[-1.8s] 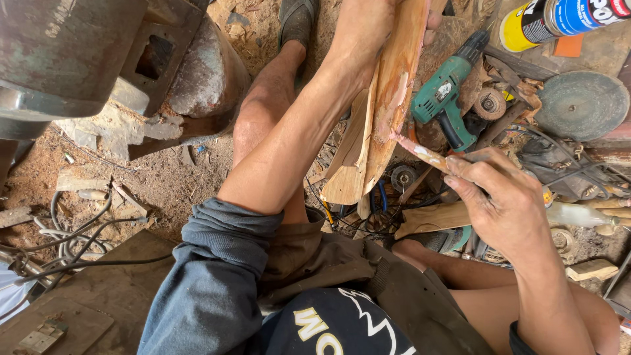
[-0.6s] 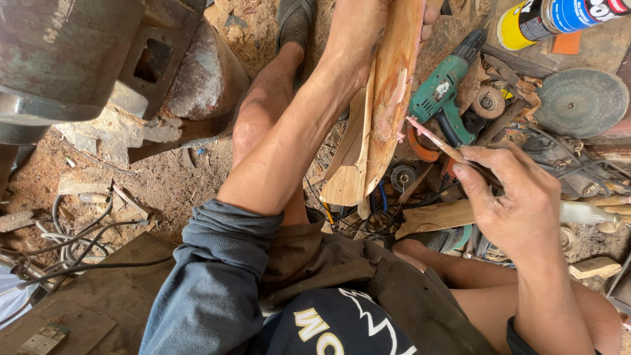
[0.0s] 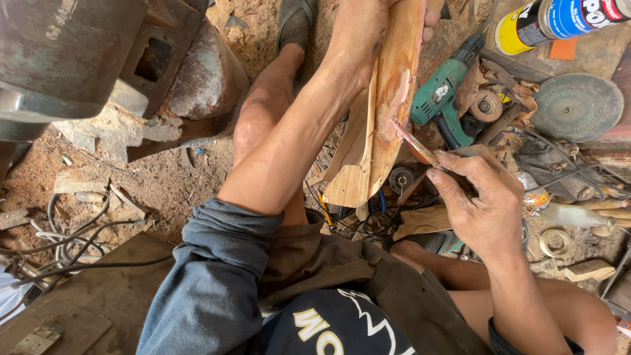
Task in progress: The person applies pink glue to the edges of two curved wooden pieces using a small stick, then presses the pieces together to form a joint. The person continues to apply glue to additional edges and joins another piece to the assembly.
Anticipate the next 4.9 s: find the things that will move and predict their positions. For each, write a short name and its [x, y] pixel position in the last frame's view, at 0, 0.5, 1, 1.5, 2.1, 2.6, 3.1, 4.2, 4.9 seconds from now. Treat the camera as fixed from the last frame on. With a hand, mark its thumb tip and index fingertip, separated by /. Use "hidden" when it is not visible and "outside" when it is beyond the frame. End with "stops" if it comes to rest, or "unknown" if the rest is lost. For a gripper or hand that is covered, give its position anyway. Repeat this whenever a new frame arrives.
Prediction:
curved wooden sheath piece: [392, 89] [390, 89] [391, 92] [390, 93] [391, 92] [390, 93] [390, 91] outside outside
small glue stick: [428, 155] [421, 172] [436, 155] [430, 187] [420, 196] [436, 182] [433, 187] [491, 123] [512, 131]
left hand: outside/[419, 8] outside/[410, 10] outside/[422, 18] outside/[418, 20] outside/[410, 8] outside/[410, 12] outside/[405, 15] outside outside
right hand: [433, 172]/[444, 159] [431, 190]/[439, 182] [457, 176]/[459, 159] [450, 203]/[450, 186] [440, 210]/[432, 201] [450, 196]/[455, 184] [453, 201]/[459, 196] [505, 151]/[522, 134] [519, 156]/[537, 142]

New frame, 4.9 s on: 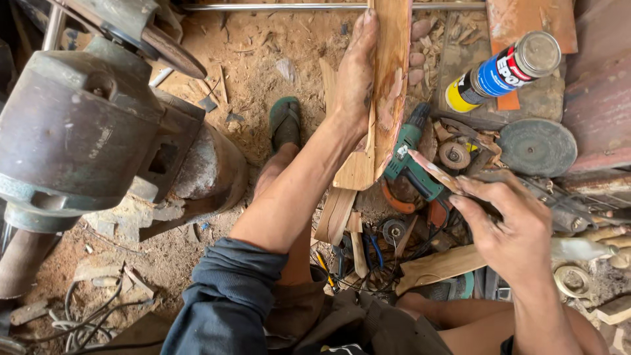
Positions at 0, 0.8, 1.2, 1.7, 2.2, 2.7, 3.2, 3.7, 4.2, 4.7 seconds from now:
curved wooden sheath piece: [390, 69] [404, 83] [397, 81] [406, 82] [413, 90] [416, 92] [413, 94] [404, 91] [416, 99] [415, 98]
small glue stick: [442, 177] [440, 171] [409, 201] [458, 156] [439, 166] [433, 181] [437, 168] [403, 223] [433, 174] [449, 161]
left hand: [369, 18]/[399, 9] [396, 37]/[418, 33] [386, 32]/[408, 24] [396, 41]/[416, 32] [404, 57]/[424, 56] [407, 57]/[430, 55] [406, 60]/[425, 53] [394, 52]/[417, 50] [408, 66]/[426, 65] [409, 61]/[429, 55]
right hand: [454, 196]/[462, 183] [456, 194]/[465, 184] [431, 221]/[432, 206] [471, 183]/[475, 172] [451, 188]/[459, 175] [451, 195]/[442, 192] [451, 190]/[458, 176] [436, 230]/[435, 217] [442, 196]/[452, 186] [463, 186]/[469, 175]

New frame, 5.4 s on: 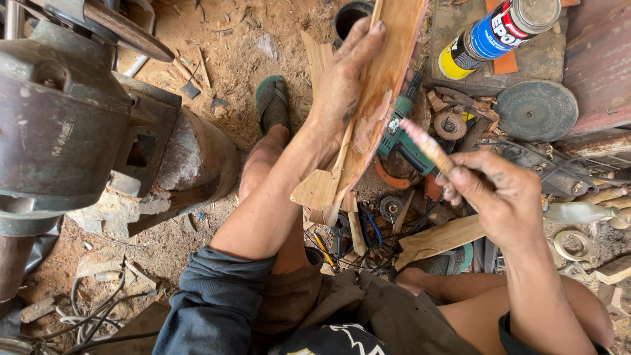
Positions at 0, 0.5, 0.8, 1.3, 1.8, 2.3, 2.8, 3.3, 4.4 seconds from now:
curved wooden sheath piece: [385, 71] [349, 91] [344, 99] [355, 88] [372, 71] [425, 70] [417, 91] [419, 95] [417, 97]
small glue stick: [436, 154] [369, 153] [368, 159] [407, 137] [486, 94] [529, 51] [493, 84] [497, 93] [501, 86]
left hand: [375, 31]/[394, 22] [343, 30]/[371, 34] [331, 39]/[365, 51] [343, 22]/[377, 33] [377, 27]/outside [415, 73]/[412, 22] [416, 76]/[409, 26] [422, 75]/[418, 22] [419, 75]/[420, 26]
right hand: [450, 172]/[444, 164] [374, 162]/[377, 154] [371, 167]/[372, 161] [366, 168]/[366, 163] [489, 122]/[497, 113] [536, 82]/[547, 61] [505, 113]/[515, 105] [517, 115]/[512, 106] [519, 113]/[523, 91]

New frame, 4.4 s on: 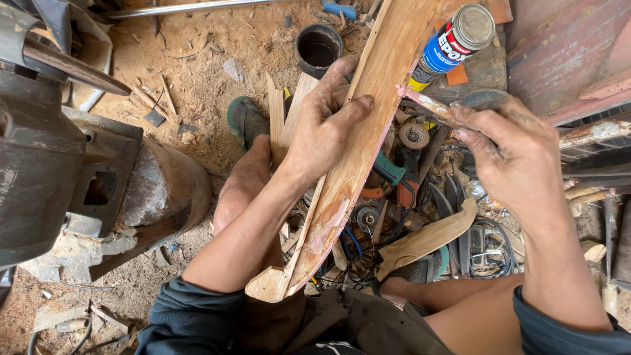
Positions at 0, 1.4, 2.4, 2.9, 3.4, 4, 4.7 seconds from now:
curved wooden sheath piece: [367, 123] [387, 120] [395, 116] [392, 111] [389, 113] [375, 117] [370, 115]
small glue stick: [439, 109] [463, 93] [490, 78] [477, 88] [466, 83] [435, 126] [422, 133]
left hand: [365, 104]/[362, 59] [384, 115]/[382, 76] [387, 113]/[386, 75] [385, 109]/[381, 70] [379, 110]/[373, 73] [363, 103]/[365, 64] [363, 104]/[364, 67]
right hand: [458, 133]/[458, 114] [468, 123]/[479, 109] [494, 108]/[499, 90] [497, 118]/[504, 97] [481, 111]/[487, 91] [456, 147]/[457, 128] [450, 154]/[445, 138]

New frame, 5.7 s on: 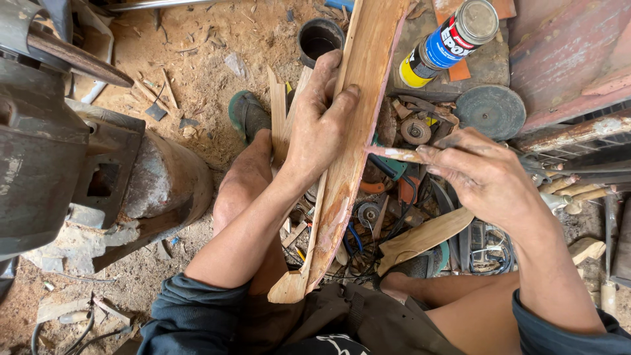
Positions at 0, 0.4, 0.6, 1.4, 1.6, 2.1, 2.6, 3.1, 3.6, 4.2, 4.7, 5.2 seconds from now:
curved wooden sheath piece: [361, 104] [345, 106] [339, 102] [343, 113] [341, 111] [339, 112] [341, 110] [347, 113] [339, 109] [349, 114] [345, 112] [336, 107]
small glue stick: [404, 155] [394, 167] [390, 179] [392, 171] [392, 185] [378, 180] [401, 175] [388, 169] [392, 210] [388, 179] [390, 174] [390, 197]
left hand: [351, 93]/[345, 53] [337, 83]/[327, 49] [329, 78]/[319, 45] [338, 75]/[328, 43] [331, 74]/[324, 44] [328, 75]/[320, 47] [332, 73]/[323, 43] [341, 72]/[328, 36] [329, 68]/[316, 35] [339, 63]/[328, 32] [331, 67]/[318, 39] [328, 66]/[326, 45]
right hand: [433, 171]/[421, 150] [426, 183]/[412, 162] [416, 190]/[412, 172] [418, 188]/[411, 168] [419, 195]/[412, 177] [395, 198]/[396, 181] [422, 189]/[421, 171] [414, 186]/[409, 168] [425, 206]/[411, 191] [419, 189]/[404, 172] [414, 185]/[407, 166] [418, 203]/[413, 188]

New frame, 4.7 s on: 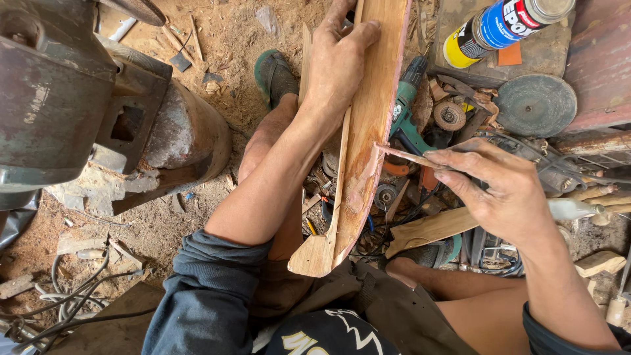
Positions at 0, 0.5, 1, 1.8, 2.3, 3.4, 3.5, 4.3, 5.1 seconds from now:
curved wooden sheath piece: [377, 84] [368, 77] [386, 83] [382, 81] [379, 77] [441, 133] [433, 131] [322, 94] [312, 106]
small glue stick: [416, 159] [413, 184] [416, 154] [422, 156] [438, 192] [569, 62] [548, 82] [373, 112] [400, 64]
left hand: [370, 30]/outside [367, 27]/[368, 2] [391, 31]/[402, 11] [382, 26]/outside [378, 19]/outside [463, 104]/[457, 49] [458, 100]/[452, 49] [308, 13]/[303, 10] [315, 47]/[307, 20]
right hand: [441, 175]/[438, 153] [441, 194]/[440, 177] [442, 176]/[442, 155] [453, 178]/[448, 156] [464, 203]/[458, 186] [560, 111]/[581, 95] [559, 120]/[576, 100] [346, 131]/[351, 125] [385, 76]/[399, 74]

